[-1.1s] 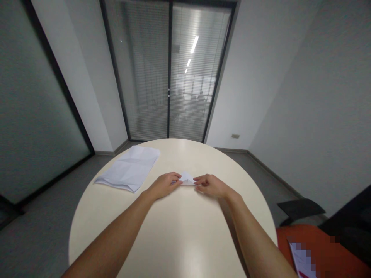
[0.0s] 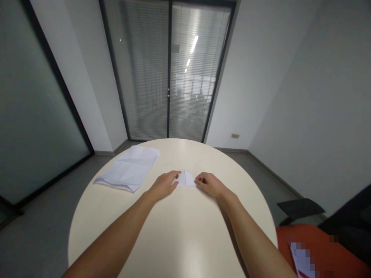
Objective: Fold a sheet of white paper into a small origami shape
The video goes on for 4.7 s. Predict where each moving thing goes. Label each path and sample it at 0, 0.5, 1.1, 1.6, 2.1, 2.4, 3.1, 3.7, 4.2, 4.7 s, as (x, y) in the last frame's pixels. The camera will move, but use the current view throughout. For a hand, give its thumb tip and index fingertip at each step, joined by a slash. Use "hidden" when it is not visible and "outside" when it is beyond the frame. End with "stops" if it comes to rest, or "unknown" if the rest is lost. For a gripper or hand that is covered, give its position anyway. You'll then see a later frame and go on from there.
left hand: (177, 182)/(181, 173) (177, 182)/(186, 178) (179, 184)/(186, 183) (182, 185)/(185, 184) stops
right hand: (196, 181)/(196, 184) (196, 182)/(195, 183) (192, 183)/(184, 178) (190, 184)/(181, 177) (198, 186)/(194, 190) (191, 185)/(186, 180) (196, 186)/(194, 185) (190, 182)/(184, 174) (196, 185)/(191, 182) (196, 185)/(193, 184)

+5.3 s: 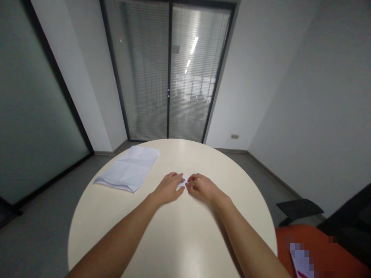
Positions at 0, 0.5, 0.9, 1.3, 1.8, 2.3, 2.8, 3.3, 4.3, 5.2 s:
left hand: (183, 187)/(185, 181) (180, 183)/(184, 180) (180, 184)/(184, 179) (173, 186)/(174, 174) (171, 186)/(172, 174) (171, 186)/(177, 185) (172, 188)/(180, 190) (173, 188)/(180, 189) (178, 188)/(183, 189) (179, 185)/(184, 185)
right hand: (190, 188)/(187, 188) (188, 191)/(185, 191) (187, 190)/(183, 190) (186, 190)/(182, 188) (182, 192)/(177, 191) (189, 190)/(182, 191) (196, 188)/(192, 190) (202, 188)/(200, 192) (187, 190)/(183, 175) (191, 187)/(190, 181)

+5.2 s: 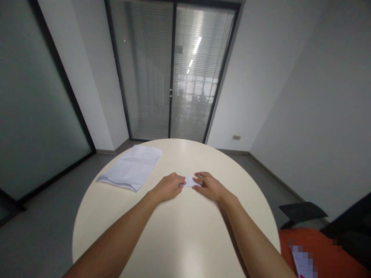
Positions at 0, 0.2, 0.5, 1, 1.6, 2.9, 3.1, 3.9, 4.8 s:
left hand: (182, 186)/(186, 185) (183, 184)/(188, 180) (184, 184)/(188, 179) (184, 181)/(189, 178) (180, 175)/(185, 173) (184, 184)/(184, 179) (187, 187)/(185, 181) (188, 189)/(188, 180) (188, 190)/(188, 182)
right hand: (194, 187)/(192, 181) (194, 184)/(192, 181) (194, 183)/(192, 179) (193, 182)/(192, 177) (194, 177)/(191, 171) (194, 189)/(186, 189) (193, 188)/(186, 185) (191, 191)/(186, 178) (197, 183)/(192, 181)

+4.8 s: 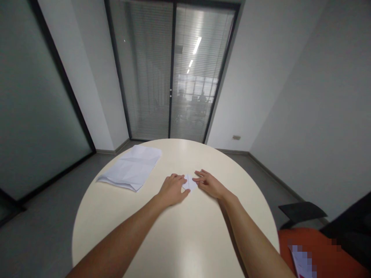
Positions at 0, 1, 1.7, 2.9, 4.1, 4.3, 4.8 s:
right hand: (197, 183)/(192, 181) (193, 188)/(191, 176) (196, 183)/(192, 178) (194, 183)/(189, 175) (190, 194)/(188, 179) (193, 191)/(191, 178) (191, 185)/(188, 175)

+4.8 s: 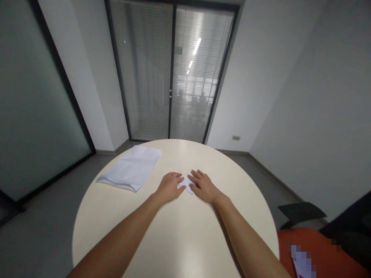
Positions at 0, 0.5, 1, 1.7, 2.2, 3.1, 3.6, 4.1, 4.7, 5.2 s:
small folded white origami paper: (187, 185) (188, 184) (188, 180) (188, 177) (187, 176) (188, 173) (190, 170) (191, 167) (190, 170) (190, 172)
left hand: (185, 186)/(185, 179) (184, 185)/(185, 179) (185, 184)/(185, 177) (184, 175)/(186, 176) (184, 176)/(186, 176) (180, 172)/(182, 172) (176, 169)/(177, 168) (173, 166)/(173, 166) (171, 166)/(170, 166) (181, 175)/(180, 167)
right hand: (190, 185)/(187, 176) (190, 185)/(189, 176) (190, 181)/(188, 170) (191, 174)/(188, 173) (189, 175)/(187, 175) (196, 171)/(193, 170) (205, 165)/(203, 164) (210, 163)/(210, 163) (209, 164)/(209, 165) (204, 167)/(204, 168)

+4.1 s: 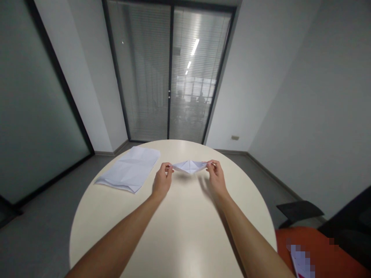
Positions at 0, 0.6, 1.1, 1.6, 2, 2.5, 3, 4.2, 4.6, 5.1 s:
small folded white origami paper: (190, 167) (189, 170) (189, 173) (188, 180) stops
left hand: (171, 167)/(171, 166) (169, 167)/(169, 166) (180, 175)/(179, 168) (181, 177)/(182, 177) (182, 181)/(185, 176) (181, 183)/(188, 180) (182, 183)/(188, 180) (182, 185)/(182, 175) (182, 181)/(183, 178) (181, 181)/(182, 182)
right hand: (208, 163)/(208, 163) (207, 164)/(207, 165) (202, 167)/(202, 168) (198, 174)/(198, 174) (190, 178)/(188, 178) (184, 187)/(183, 176) (186, 185)/(186, 175) (190, 184)/(190, 176) (189, 183)/(187, 178) (191, 181)/(188, 181)

